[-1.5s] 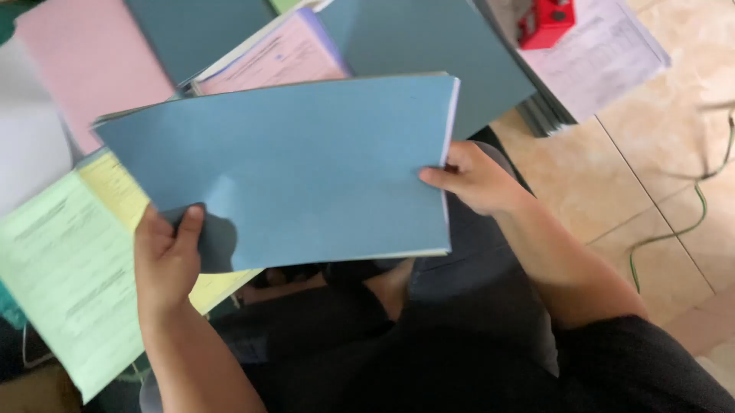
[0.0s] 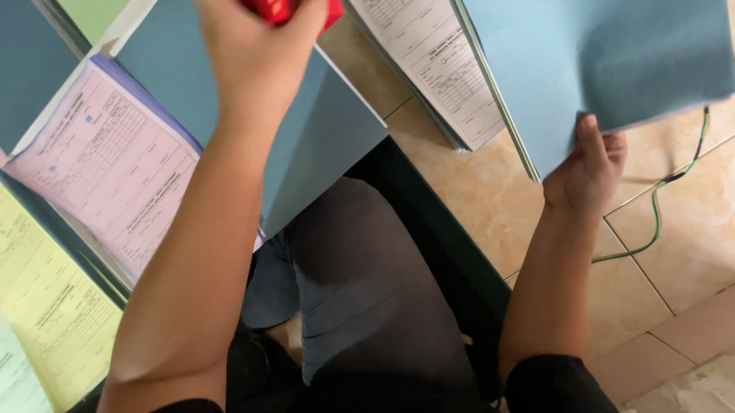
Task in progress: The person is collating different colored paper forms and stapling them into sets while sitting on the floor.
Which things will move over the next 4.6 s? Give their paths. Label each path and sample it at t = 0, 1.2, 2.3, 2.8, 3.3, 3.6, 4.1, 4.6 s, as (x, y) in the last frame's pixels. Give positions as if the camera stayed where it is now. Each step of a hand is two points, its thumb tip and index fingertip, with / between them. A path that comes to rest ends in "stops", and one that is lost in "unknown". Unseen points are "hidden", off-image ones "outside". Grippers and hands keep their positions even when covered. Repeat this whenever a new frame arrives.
blue-covered stack of forms: (591, 57) (466, 50) (491, 63) (538, 60) (556, 31) (539, 11) stops
red toy bus: (293, 9) (217, 89) (483, 26) stops
blue cover sheet with collated forms: (270, 120) (270, 120) (270, 120) (270, 120) (270, 120) (270, 120) (322, 95) (317, 123)
left hand: (310, 2)/outside (269, 95)/(172, 82) unknown
right hand: (592, 122)/(591, 113) (556, 80)/(542, 113) (546, 78)/(565, 63) (579, 58)/(589, 47) (599, 58)/(623, 52) (600, 82)/(611, 82) (440, 266)/(438, 262) (437, 176)/(422, 157)

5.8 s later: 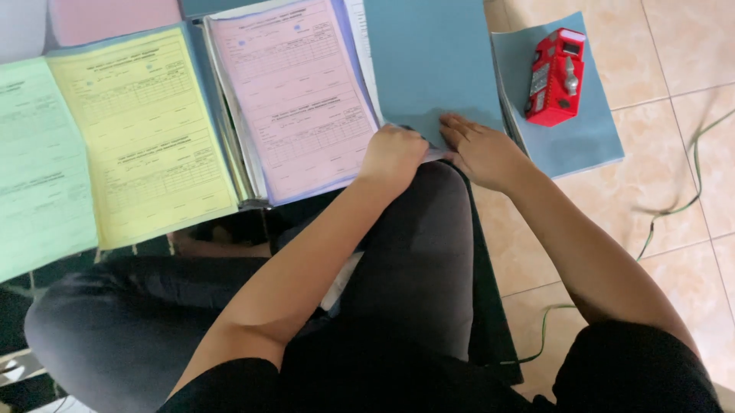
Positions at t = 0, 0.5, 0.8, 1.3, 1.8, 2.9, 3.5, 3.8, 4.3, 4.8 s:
blue cover sheet with collated forms: (434, 57) (425, 44) (271, 96) (275, 131) (277, 133) (269, 104) (272, 101) (271, 103) (270, 101) (278, 105)
left hand: (417, 147)/(411, 158) (291, 207)/(274, 193) (270, 213)/(272, 217) (269, 206)/(266, 210) (277, 208)/(266, 198) (288, 219)/(279, 198) (270, 224)/(276, 200) (271, 229)/(275, 200) (272, 217)/(276, 196) (281, 212)/(274, 199)
right hand: (450, 151)/(444, 127) (458, 94)/(452, 76) (324, 164)/(302, 155) (313, 192)/(296, 179) (322, 192)/(300, 178) (327, 176)/(305, 164) (330, 176)/(309, 164) (326, 176)/(308, 165) (326, 178)/(311, 165) (326, 180)/(314, 168)

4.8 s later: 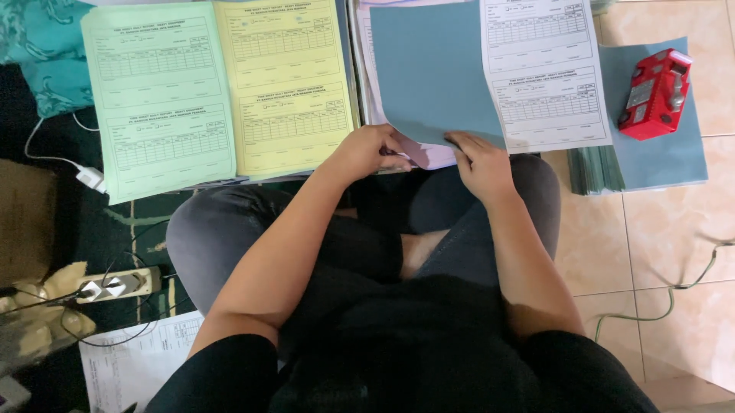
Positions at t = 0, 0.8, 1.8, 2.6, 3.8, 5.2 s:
blue cover sheet with collated forms: (434, 71) (432, 68) (426, 65) (413, 24) (120, 24) hidden
left hand: (410, 170)/(402, 158) (399, 178)/(400, 160) (397, 161)/(404, 146) (263, 159)/(252, 139) (164, 196)/(149, 164) (509, 131)/(506, 130)
right hand: (458, 149)/(450, 136) (456, 148)/(447, 136) (453, 144)/(446, 136) (456, 73)/(454, 57) (178, 91)/(157, 78) outside

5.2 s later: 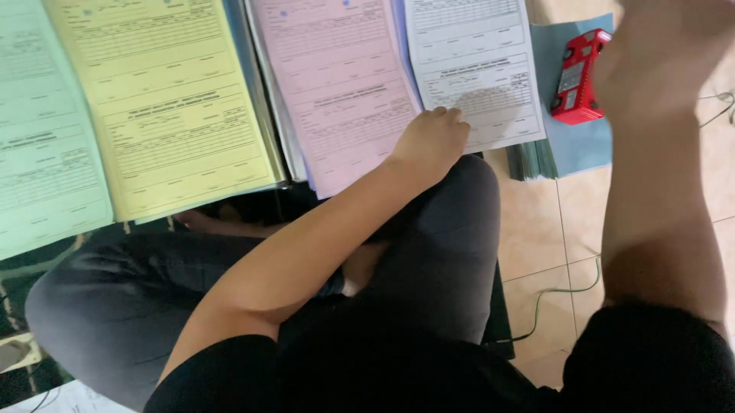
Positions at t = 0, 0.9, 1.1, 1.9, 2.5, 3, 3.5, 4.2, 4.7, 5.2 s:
blue cover sheet with collated forms: hidden (506, 54) (502, 37) (349, 61) (348, 66) (347, 69) (349, 68) (342, 66) (331, 20) (155, 66)
left hand: (457, 139)/(454, 137) (490, 117)/(484, 130) (446, 134)/(453, 115) (331, 208)/(335, 188) (342, 188)/(341, 189) (342, 175)/(336, 179) (340, 173)/(335, 179) (345, 161)/(343, 159) (189, 191)/(168, 167) (215, 204)/(195, 182)
right hand: (626, 2)/outside (491, 137)/(485, 108) (523, 99)/(516, 86) (390, 150)/(372, 138) (385, 150)/(371, 139) (380, 167)/(370, 140) (377, 175)/(372, 137) (378, 164)/(380, 144) (384, 75)/(380, 46) (229, 161)/(199, 143)

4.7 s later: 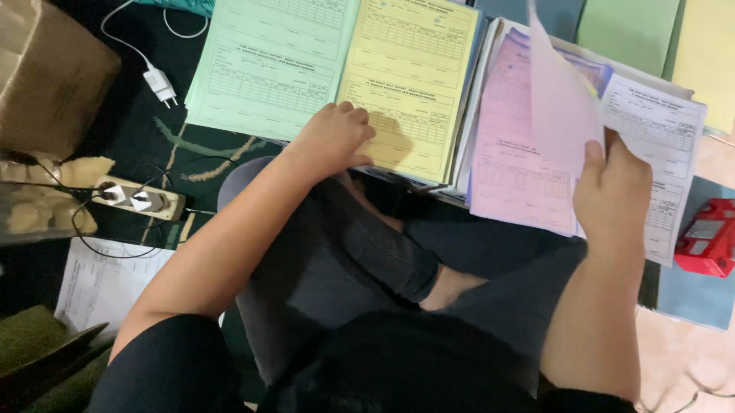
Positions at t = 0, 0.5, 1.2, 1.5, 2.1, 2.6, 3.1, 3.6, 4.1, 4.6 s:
blue cover sheet with collated forms: (565, 98) (416, 69) (426, 66) outside (301, 60) outside (647, 166) (655, 169) (667, 142) (543, 139)
left hand: (368, 158)/(366, 135) (370, 178)/(368, 155) (376, 126)/(369, 124) (257, 139)/(252, 105) (250, 115)/(254, 108) (537, 217)/(551, 205) (575, 254)/(570, 239) (586, 239)/(577, 231) (498, 221)/(495, 193) (506, 208)/(500, 214)
right hand: (585, 149)/(588, 129) (415, 152)/(399, 130) (419, 144)/(429, 134) (395, 41)/(387, 23) (291, 125)/(299, 116) (725, 141)/(724, 133) (639, 242)/(624, 227) (626, 247)/(623, 226) (672, 197)/(673, 180) (524, 225)/(528, 201)

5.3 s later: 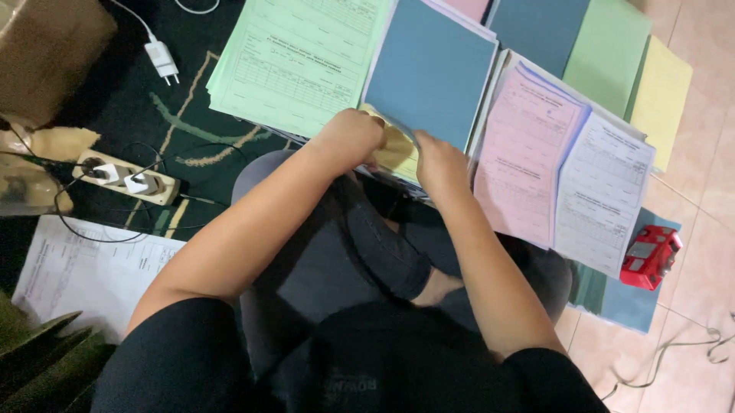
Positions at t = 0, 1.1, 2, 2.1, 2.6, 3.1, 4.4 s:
blue cover sheet with collated forms: (430, 75) (426, 83) outside (335, 7) (332, 34) (706, 222) (620, 181)
left hand: (374, 167)/(369, 146) (375, 162)/(372, 148) (260, 110)/(257, 86) (258, 110)/(256, 83) (283, 70)/(293, 63) (549, 236)/(561, 230) (496, 223)/(494, 200)
right hand: (427, 148)/(418, 135) (405, 173)/(413, 155) (381, 50)/(372, 37) (338, 72)/(332, 66) (324, 95)/(326, 97) outside (628, 221)/(629, 199)

